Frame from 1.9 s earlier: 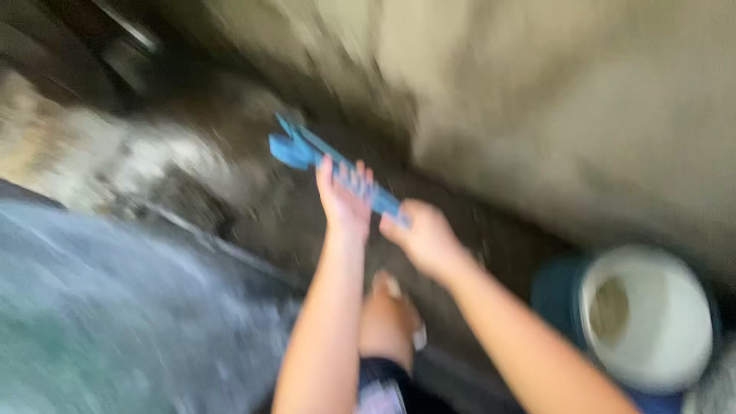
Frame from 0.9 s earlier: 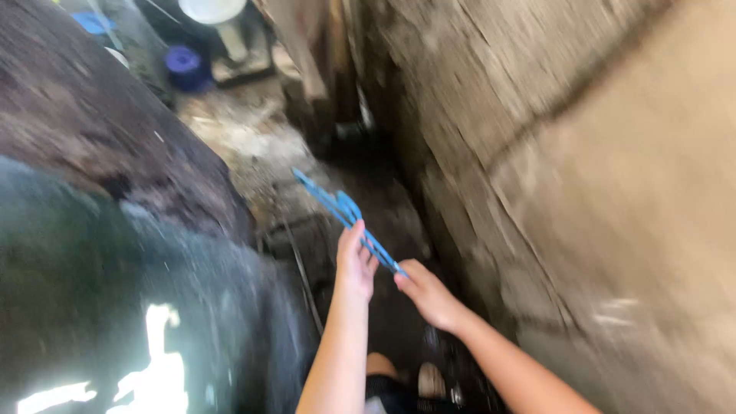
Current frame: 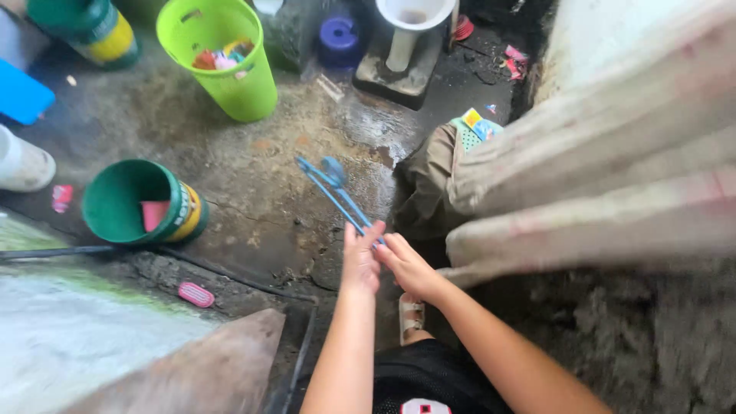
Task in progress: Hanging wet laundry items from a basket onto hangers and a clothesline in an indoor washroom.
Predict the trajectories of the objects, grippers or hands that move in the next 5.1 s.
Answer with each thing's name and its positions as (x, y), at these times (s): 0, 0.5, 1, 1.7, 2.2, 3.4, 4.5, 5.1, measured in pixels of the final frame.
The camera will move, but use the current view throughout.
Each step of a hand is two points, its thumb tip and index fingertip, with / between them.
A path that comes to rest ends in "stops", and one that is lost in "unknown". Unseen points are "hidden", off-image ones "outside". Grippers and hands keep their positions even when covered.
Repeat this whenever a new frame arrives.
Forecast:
blue plastic hanger: (340, 201) (221, 54) outside outside outside hidden hidden hidden
yellow shorts with striped trim: hidden (234, 44) (234, 44) (234, 44) (234, 44) (234, 44) outside outside
left hand: (381, 231)/(360, 218) (250, 90)/(230, 103) outside outside outside (194, 56)/(198, 62) outside outside
right hand: (384, 246)/(377, 246) (285, 75)/(286, 94) outside outside outside (238, 75)/(247, 79) outside outside

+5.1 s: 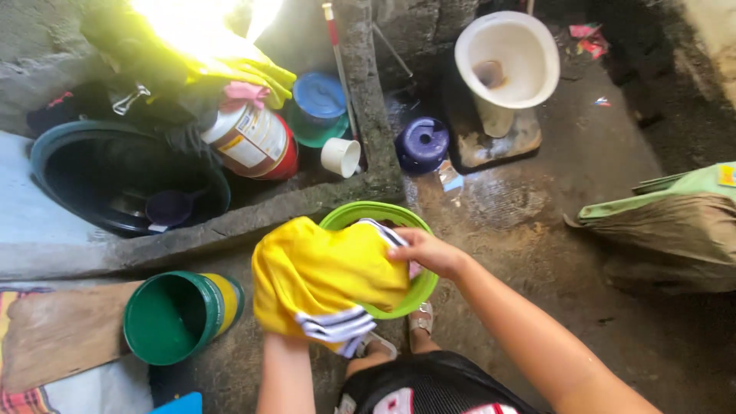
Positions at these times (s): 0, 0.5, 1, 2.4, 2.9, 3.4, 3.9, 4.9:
yellow shorts with striped trim: (325, 279) (367, 253) (376, 274) (326, 273) (307, 263) (318, 297) (230, 259) (262, 280)
left hand: (304, 272)/(301, 251) (326, 247)/(320, 231) (367, 278)/(367, 245) (321, 320)/(334, 290) (295, 270)/(280, 265) (267, 252)/(258, 248) (141, 285)/(184, 241) (155, 271)/(210, 233)
right hand: (391, 254)/(384, 229) (436, 211)/(457, 180) (375, 279)/(379, 267) (361, 295)/(348, 295) (371, 304)/(360, 293) (358, 303)/(363, 294) (315, 295)/(303, 298) (327, 250)/(321, 231)

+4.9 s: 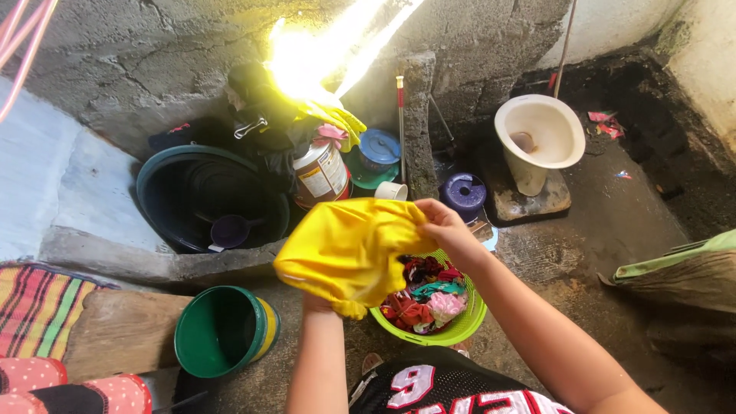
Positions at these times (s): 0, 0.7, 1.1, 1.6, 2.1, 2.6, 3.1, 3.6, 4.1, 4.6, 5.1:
blue plastic hanger: hidden hidden hidden hidden hidden outside outside outside (458, 240) (587, 292) outside
yellow shorts with striped trim: (351, 251) (371, 228) (366, 238) (332, 218) (347, 211) (324, 232) (222, 246) (228, 244) (320, 260) (471, 279) (670, 323)
left hand: (299, 209)/(336, 191) (313, 219)/(349, 201) (287, 226)/(312, 215) (297, 167)/(322, 151) (247, 203)/(269, 200) (282, 225)/(276, 211) (175, 174)/(174, 165) (153, 154)/(156, 154) (310, 204)/(320, 206) (566, 280)/(558, 273) outside
right hand: (417, 220)/(411, 207) (378, 248)/(366, 236) (460, 173)/(444, 176) (365, 245)/(357, 234) (401, 184)/(399, 179) (384, 160)/(378, 151) outside outside (576, 286)/(568, 292) (704, 356)/(684, 355) outside

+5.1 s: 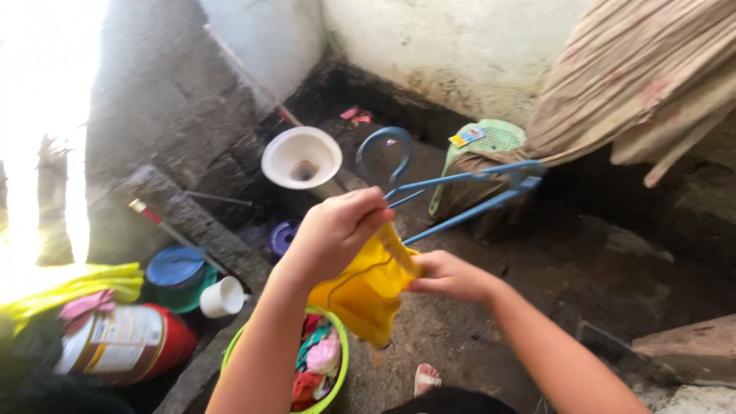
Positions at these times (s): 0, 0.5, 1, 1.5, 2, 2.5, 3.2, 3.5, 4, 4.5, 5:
blue plastic hanger: (420, 207) (464, 209) (581, 155) outside outside hidden hidden hidden hidden hidden hidden
yellow shorts with striped trim: (368, 287) (445, 258) (529, 231) outside outside outside hidden hidden hidden hidden hidden
gray and red boxer briefs with black waistband: hidden hidden hidden hidden hidden hidden (274, 341) (274, 341) (274, 341) (246, 362) (264, 341)
left hand: (385, 215)/(377, 215) (445, 226)/(425, 229) (492, 149)/(484, 137) (710, 218)/(723, 192) (615, 189)/(612, 169) (469, 199)/(467, 197) (325, 361)/(329, 362) (309, 388)/(315, 388) (269, 398)/(272, 397) (267, 395)/(241, 391) (268, 373)/(257, 375)
right hand: (414, 284)/(402, 270) (593, 219)/(583, 206) (704, 212)/(700, 213) outside outside (523, 178)/(527, 172) (367, 327)/(368, 321) (329, 361)/(332, 356) (296, 357)/(292, 350) (242, 392)/(244, 388) (266, 312)/(269, 307)

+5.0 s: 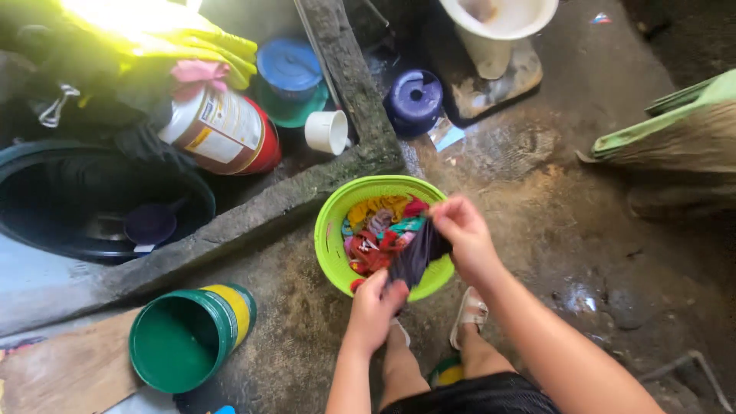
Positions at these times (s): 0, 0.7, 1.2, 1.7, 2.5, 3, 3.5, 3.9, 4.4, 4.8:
gray and red boxer briefs with black waistband: (412, 253) (421, 288) (410, 325) (376, 272) (332, 245) (375, 262) (341, 351) (318, 324) (310, 282) (306, 282)
left hand: (411, 298)/(391, 288) (387, 308)/(426, 282) (347, 292)/(352, 277) (289, 311)/(287, 309) (281, 298)/(258, 303) (295, 339)/(289, 326) (215, 351)/(198, 340) (310, 380)/(321, 351) (348, 298)/(323, 262) (200, 374)/(190, 353)
right hand: (435, 225)/(440, 220) (453, 274)/(453, 256) (436, 364)/(419, 370) (444, 292)/(444, 283) (385, 295)/(395, 228) (437, 221)/(440, 201) (350, 371)/(333, 342) outside/(242, 384) outside/(231, 341) (363, 222)/(355, 217)

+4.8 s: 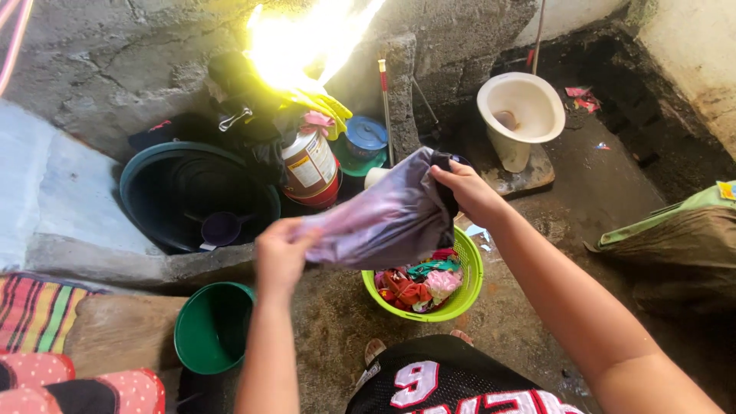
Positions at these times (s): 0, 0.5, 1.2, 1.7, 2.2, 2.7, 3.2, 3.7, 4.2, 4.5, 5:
gray and red boxer briefs with black waistband: (379, 219) (341, 221) (328, 219) (269, 239) (223, 247) (224, 213) (325, 204) (513, 228) (731, 276) outside outside
black plastic hanger: hidden hidden hidden outside outside outside (422, 230) (534, 244) outside outside outside
left hand: (324, 231)/(317, 224) (266, 236)/(208, 232) (292, 206)/(286, 194) (197, 210)/(168, 199) (211, 186)/(209, 160) (179, 149)/(162, 146) (318, 142)/(318, 140) (540, 191)/(541, 183) outside outside outside
right hand: (432, 169)/(425, 171) (384, 165)/(364, 165) (342, 225)/(329, 209) (275, 171)/(275, 163) outside (305, 24)/outside (510, 293)/(496, 295) (594, 312)/(583, 316) outside outside outside

